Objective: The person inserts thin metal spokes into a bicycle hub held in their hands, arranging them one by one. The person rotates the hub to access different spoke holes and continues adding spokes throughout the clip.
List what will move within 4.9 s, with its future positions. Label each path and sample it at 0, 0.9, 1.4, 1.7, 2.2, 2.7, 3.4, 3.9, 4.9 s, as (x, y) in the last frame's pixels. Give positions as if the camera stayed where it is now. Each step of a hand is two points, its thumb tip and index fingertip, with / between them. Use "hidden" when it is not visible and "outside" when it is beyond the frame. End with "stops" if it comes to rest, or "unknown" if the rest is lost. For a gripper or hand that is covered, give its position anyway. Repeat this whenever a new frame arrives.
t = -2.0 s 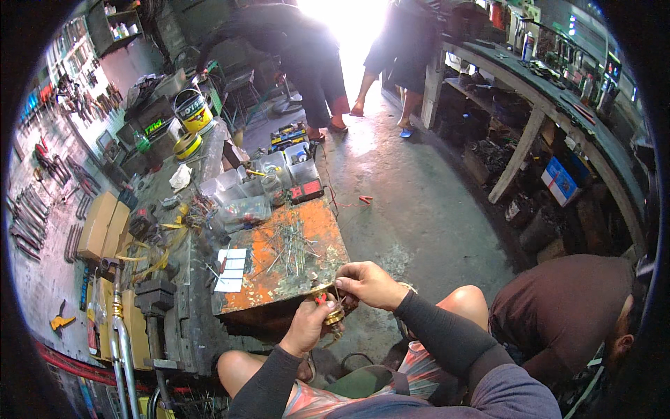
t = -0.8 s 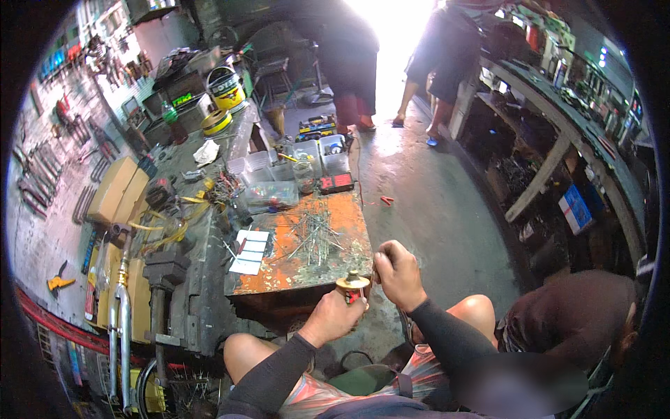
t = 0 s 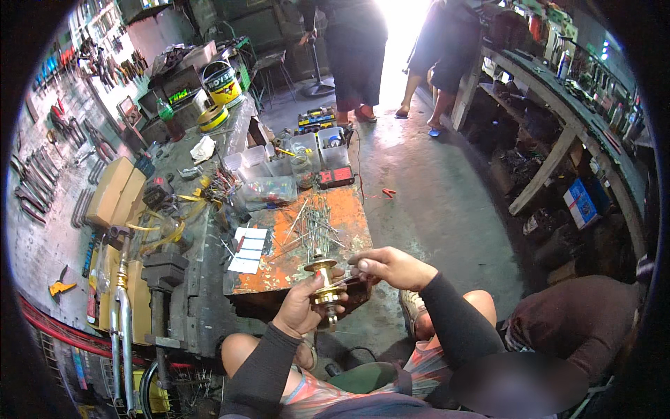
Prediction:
gold bicycle hub with red label: (325, 283) (347, 280) (331, 279) (289, 266) (296, 271) (322, 281) (330, 286) (350, 299) (329, 275)
single thin metal spoke: (341, 282) hidden hidden (342, 298) (324, 255) (356, 267) (367, 275) (379, 295) (358, 267)
left hand: (315, 271)/(340, 272) (365, 293)/(358, 275) (335, 276)/(338, 270) (290, 266)/(287, 251) (278, 262)/(302, 256) (321, 278)/(334, 269) (338, 286)/(346, 279) (348, 297)/(361, 288) (323, 267)/(333, 262)
right hand: (360, 262)/(352, 258) (363, 271)/(368, 266) (347, 311)/(363, 306) (364, 314)/(370, 306) (337, 242)/(331, 250) (371, 243)/(365, 246) (379, 245)/(375, 240) (371, 260)/(363, 256) (367, 257)/(381, 256)

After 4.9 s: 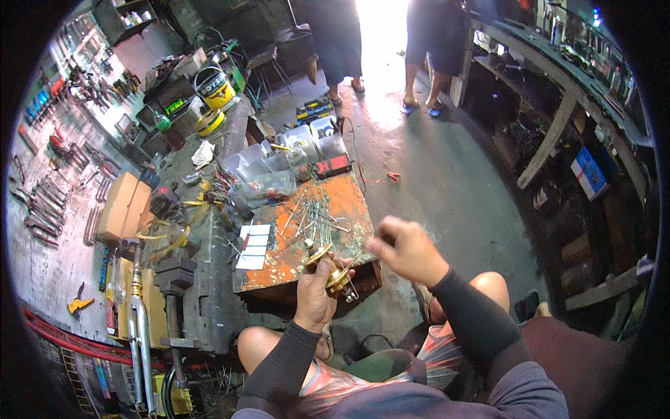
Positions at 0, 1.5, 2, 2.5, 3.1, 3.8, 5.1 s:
gold bicycle hub with red label: (329, 268) (346, 268) (317, 265) (309, 263) (318, 264) (351, 277) (322, 261)
single thin metal spoke: (356, 258) hidden hidden (353, 279) (337, 228) hidden hidden
left hand: (321, 261)/(332, 255) (346, 263)/(351, 256) (314, 253)/(322, 250) (306, 253)/(311, 250) (300, 253)/(327, 254) (356, 275)/(358, 261) (307, 257)/(329, 250)
right hand: (363, 247)/(379, 245) (353, 255)/(365, 255) (349, 291)/(353, 289) (365, 292)/(368, 285) (351, 235)/(352, 224) (360, 263)/(356, 246) (353, 281)/(347, 251)

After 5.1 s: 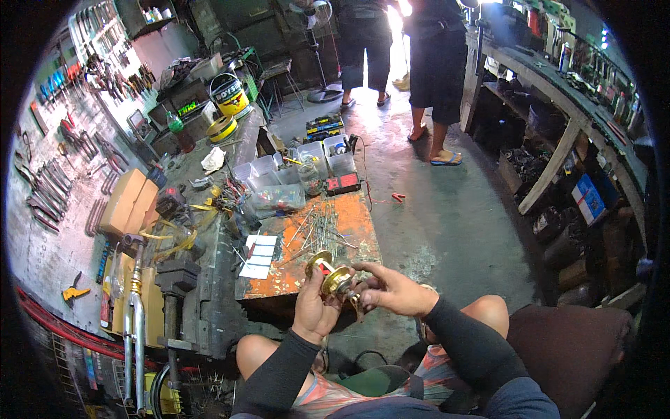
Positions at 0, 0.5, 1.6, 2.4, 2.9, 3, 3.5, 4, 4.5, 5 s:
gold bicycle hub with red label: (329, 274) (336, 277) (332, 280) (342, 264) (347, 268) (347, 268) (350, 269) (357, 267) (370, 242) (269, 261)
left hand: (314, 269)/(336, 264) (315, 269)/(344, 270) (308, 268)/(332, 268) (323, 276)/(319, 252) (329, 278)/(322, 263) (327, 276)/(324, 263) (324, 273)/(322, 266) (336, 278)/(330, 267) (342, 279)/(341, 259) (283, 266)/(277, 269)
right hand: (359, 295)/(353, 266) (354, 301)/(348, 268) (356, 305)/(346, 270) (372, 271)/(368, 257) (375, 266)/(373, 252) (376, 264)/(374, 252) (378, 269)/(374, 260) (386, 261)/(378, 255) (398, 245)/(390, 242) (342, 333)/(322, 304)

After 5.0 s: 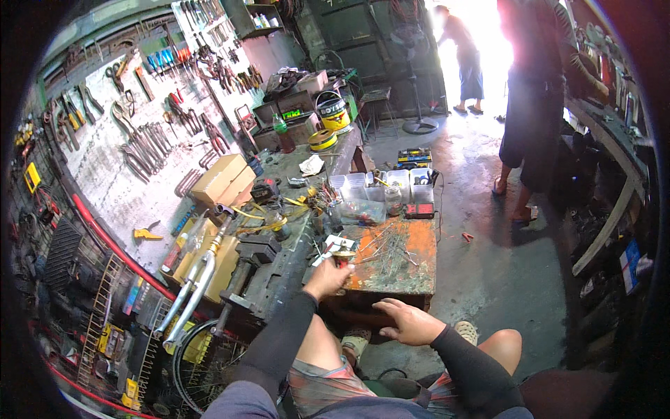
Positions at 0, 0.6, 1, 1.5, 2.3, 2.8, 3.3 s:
gold bicycle hub with red label: (341, 259) (321, 261) stops
left hand: (352, 265)/(345, 267) (322, 244)/(311, 250) (342, 232)/(341, 227) (392, 233)/(372, 235) (383, 248)/(372, 236) (372, 235)/(373, 229) (385, 253)/(375, 246)
right hand: (382, 331)/(375, 302) (402, 328)/(400, 303) (423, 308)/(427, 284) (424, 307)/(430, 287) (429, 305)/(435, 286) (425, 305)/(432, 287) (424, 305)/(429, 283)

